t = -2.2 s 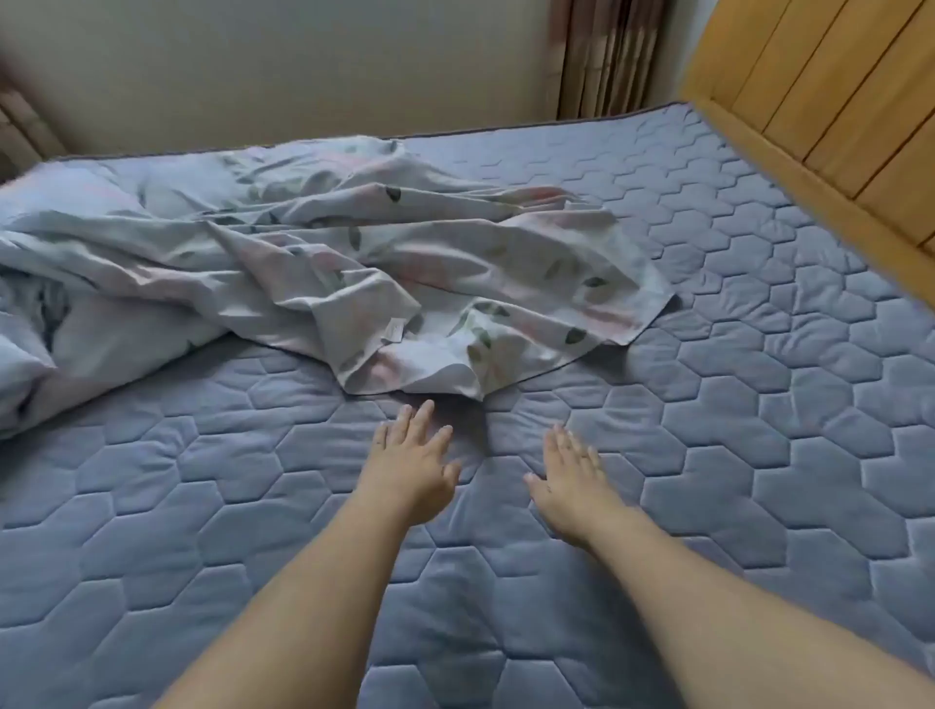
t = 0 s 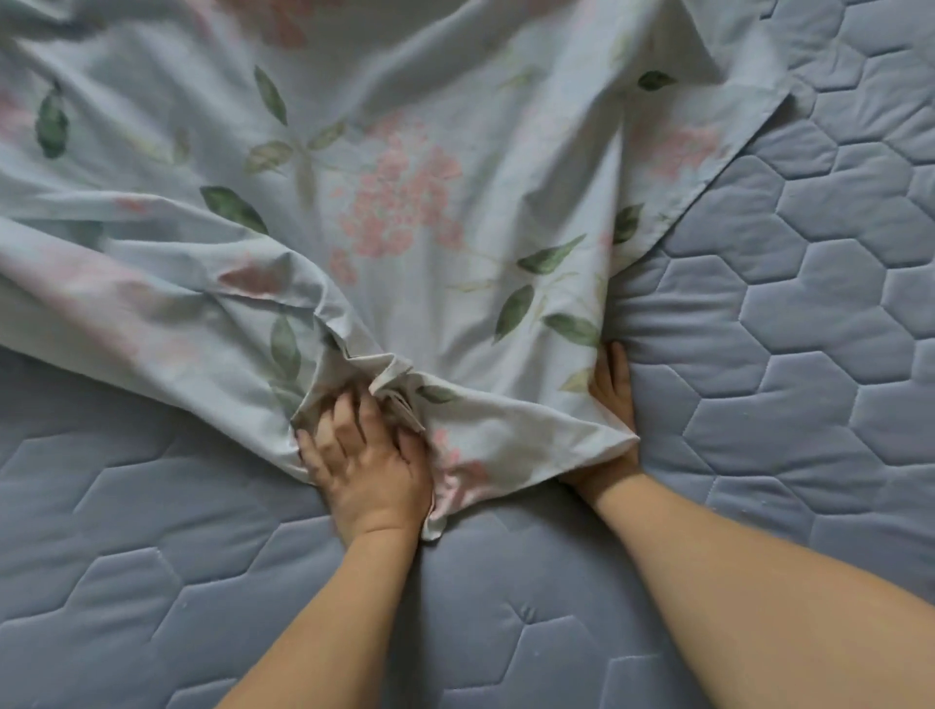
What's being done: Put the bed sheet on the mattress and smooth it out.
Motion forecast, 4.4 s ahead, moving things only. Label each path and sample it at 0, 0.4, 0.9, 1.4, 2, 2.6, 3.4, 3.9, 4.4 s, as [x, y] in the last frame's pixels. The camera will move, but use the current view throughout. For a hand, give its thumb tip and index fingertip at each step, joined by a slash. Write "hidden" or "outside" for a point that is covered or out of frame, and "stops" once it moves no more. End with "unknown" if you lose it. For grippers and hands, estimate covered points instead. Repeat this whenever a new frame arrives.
floral bed sheet: [336, 190] [345, 220] [184, 259] hidden hidden hidden hidden hidden hidden
left hand: [402, 433]/[363, 402] [417, 411]/[361, 386] [378, 595]/[389, 581] unknown
right hand: [515, 408]/[553, 362] [551, 407]/[571, 365] [565, 601]/[569, 547] unknown

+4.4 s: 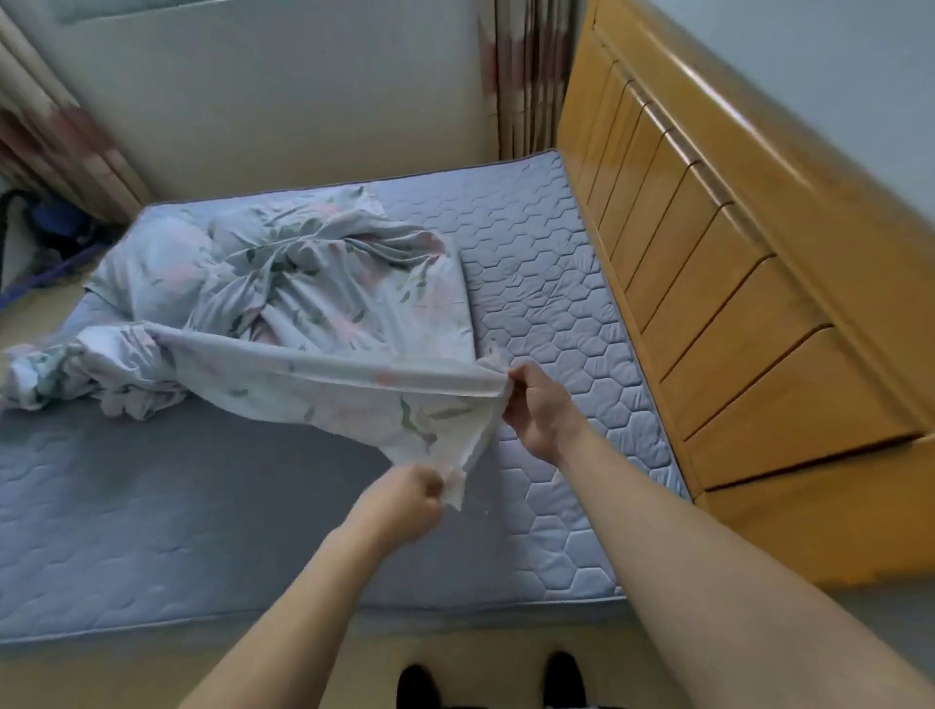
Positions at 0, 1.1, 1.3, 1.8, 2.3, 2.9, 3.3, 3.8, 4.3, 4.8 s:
floral bed sheet: [314, 314] [340, 304] [338, 307] [341, 307] [332, 285] [390, 308] [458, 353] [511, 449] [554, 492] [569, 440]
left hand: [424, 498]/[437, 509] [584, 312]/[574, 295] [582, 348]/[576, 346] [494, 279]/[491, 278] [476, 370]/[472, 363] [562, 400]/[559, 400] [580, 537]/[577, 535] [633, 675]/[636, 677] [652, 658]/[655, 670] [634, 504]/[641, 503]
right hand: [503, 379]/[479, 372] [648, 310]/[625, 288] [647, 340]/[640, 343] [652, 223]/[632, 235] [613, 292]/[604, 295] [694, 353]/[692, 346] [699, 530]/[699, 527] [752, 668]/[743, 660] [720, 655]/[728, 643] [687, 597]/[690, 606]

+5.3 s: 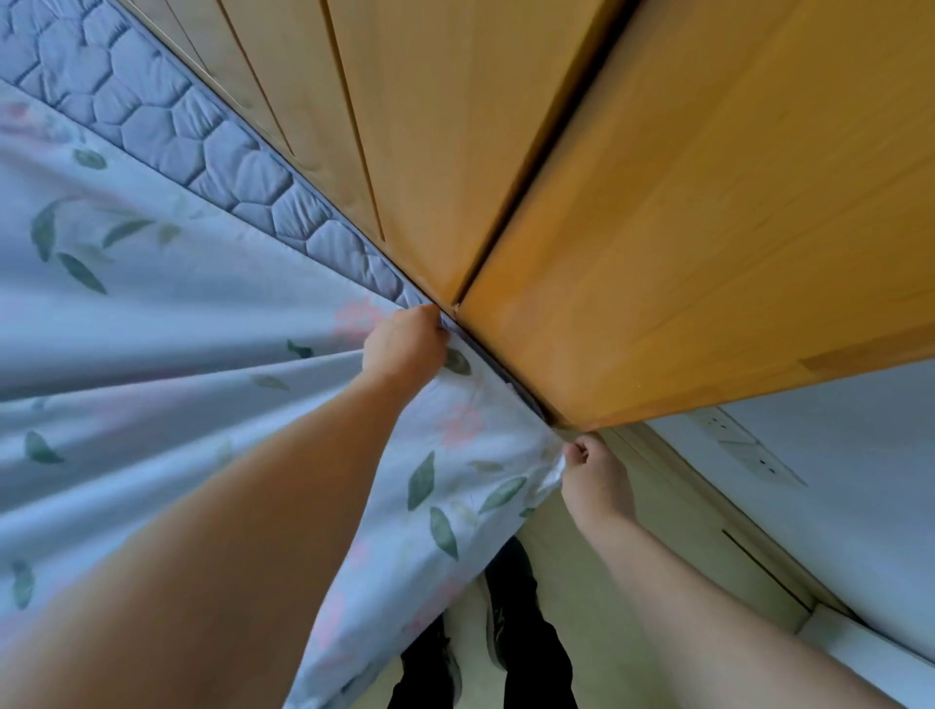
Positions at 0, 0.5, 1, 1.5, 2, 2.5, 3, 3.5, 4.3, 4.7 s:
floral bed sheet: [190, 380] [205, 395] [87, 473] [52, 560] outside outside outside outside outside outside
left hand: [434, 325]/[434, 331] [427, 345]/[419, 304] [304, 608]/[312, 567] outside outside outside outside outside outside outside
right hand: [575, 440]/[563, 447] [575, 443]/[569, 448] [432, 534]/[446, 535] outside/[261, 700] outside outside outside outside outside outside

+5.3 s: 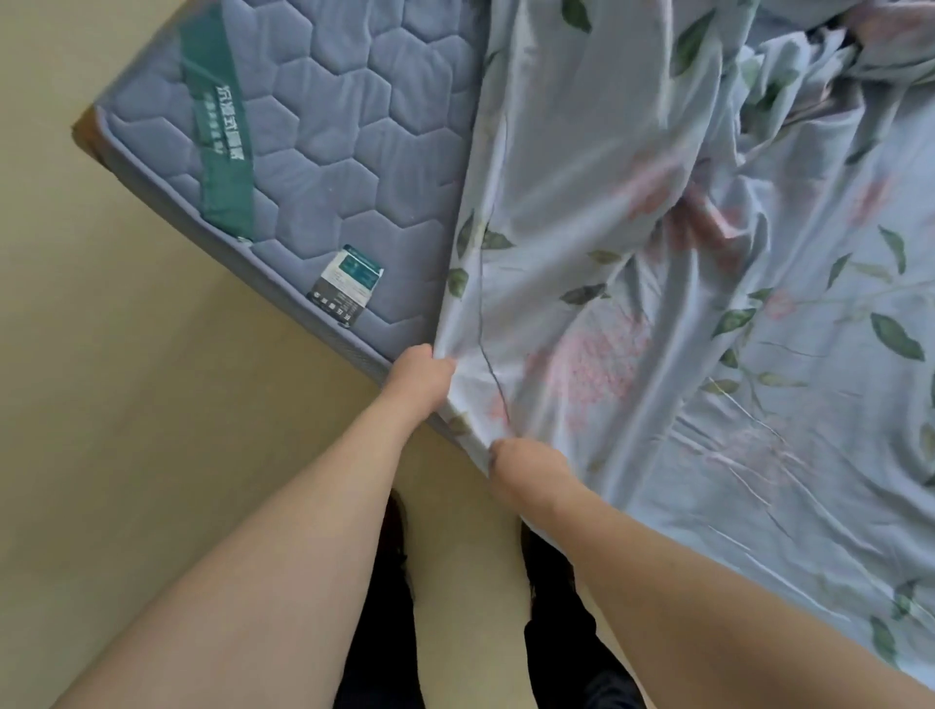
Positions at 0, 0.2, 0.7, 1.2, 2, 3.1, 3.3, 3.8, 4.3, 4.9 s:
floral bed sheet: [716, 307] [637, 292] [587, 137] [598, 158] [301, 133] outside outside outside outside outside
left hand: [446, 363]/[442, 364] [306, 447]/[317, 451] [236, 336]/[251, 353] [375, 203]/[359, 208] outside/[2, 289] [44, 23]/[11, 8] outside outside outside outside
right hand: [503, 465]/[496, 459] [415, 517]/[419, 515] [363, 323]/[365, 339] [378, 275]/[412, 271] [80, 272]/[114, 289] [162, 2]/[200, 48] outside outside outside/[136, 24] outside/[144, 14]

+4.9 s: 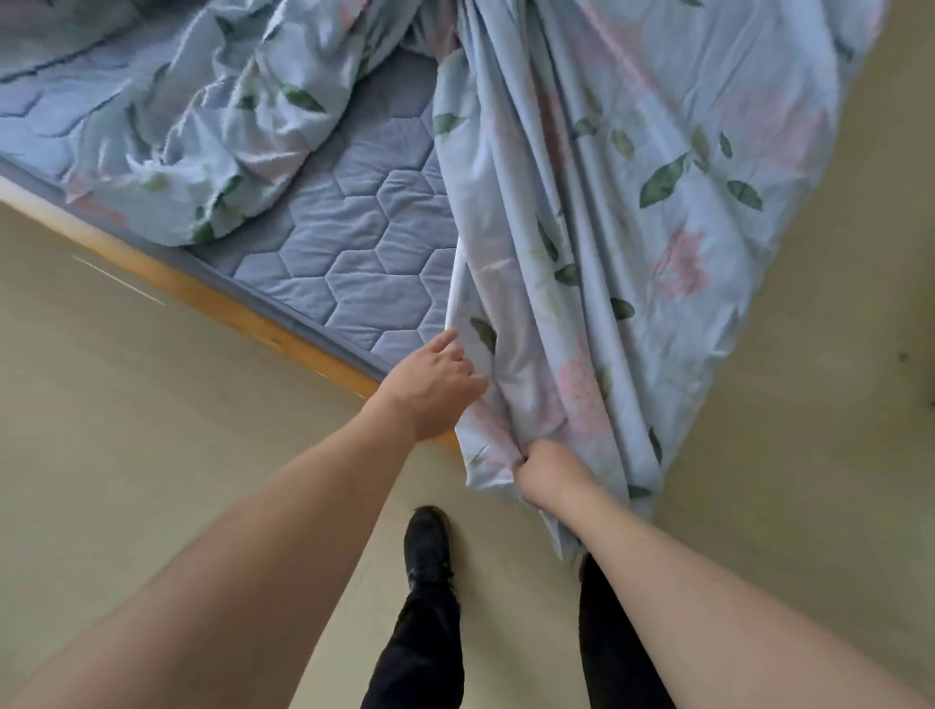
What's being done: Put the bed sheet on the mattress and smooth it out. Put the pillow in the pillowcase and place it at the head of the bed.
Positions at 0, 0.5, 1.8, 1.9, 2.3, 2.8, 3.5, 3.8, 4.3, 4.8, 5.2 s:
floral bed sheet: [599, 190] [502, 320] [450, 173] [440, 162] [325, 92] [80, 195] outside outside stops
floral pillow: [58, 26] [58, 26] [58, 26] [58, 26] [58, 26] [58, 26] [58, 26] [58, 26] [58, 26] outside outside
left hand: [455, 386]/[463, 396] [325, 534]/[332, 539] [313, 217]/[330, 233] [296, 211]/[322, 225] [116, 207]/[155, 214] outside outside outside/[8, 108] [17, 17]/[58, 22] outside outside
right hand: [518, 463]/[519, 468] [417, 576]/[424, 586] [348, 288]/[367, 285] [354, 284]/[364, 286] [191, 281]/[210, 292] [2, 427]/outside [22, 208]/[53, 214] [102, 112]/[139, 114] outside outside outside

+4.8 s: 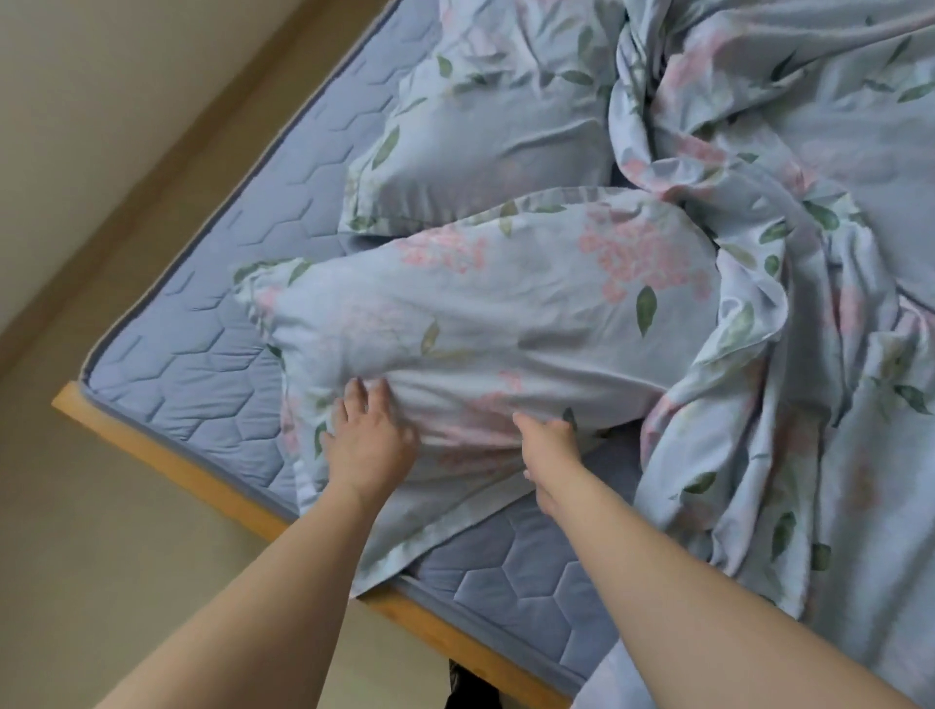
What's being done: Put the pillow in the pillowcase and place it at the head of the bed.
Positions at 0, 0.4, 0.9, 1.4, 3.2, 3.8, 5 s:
floral bed sheet: [818, 307] [818, 307] [818, 307] [818, 307] [818, 307] [818, 307] [933, 406]
floral pillow: [475, 344] [491, 337] [442, 374] [546, 171] outside stops
left hand: [409, 425]/[376, 379] [366, 404]/[356, 411] [335, 441]/[363, 523] unknown
right hand: [515, 413]/[540, 420] [470, 395]/[463, 417] [613, 325]/[591, 337] unknown

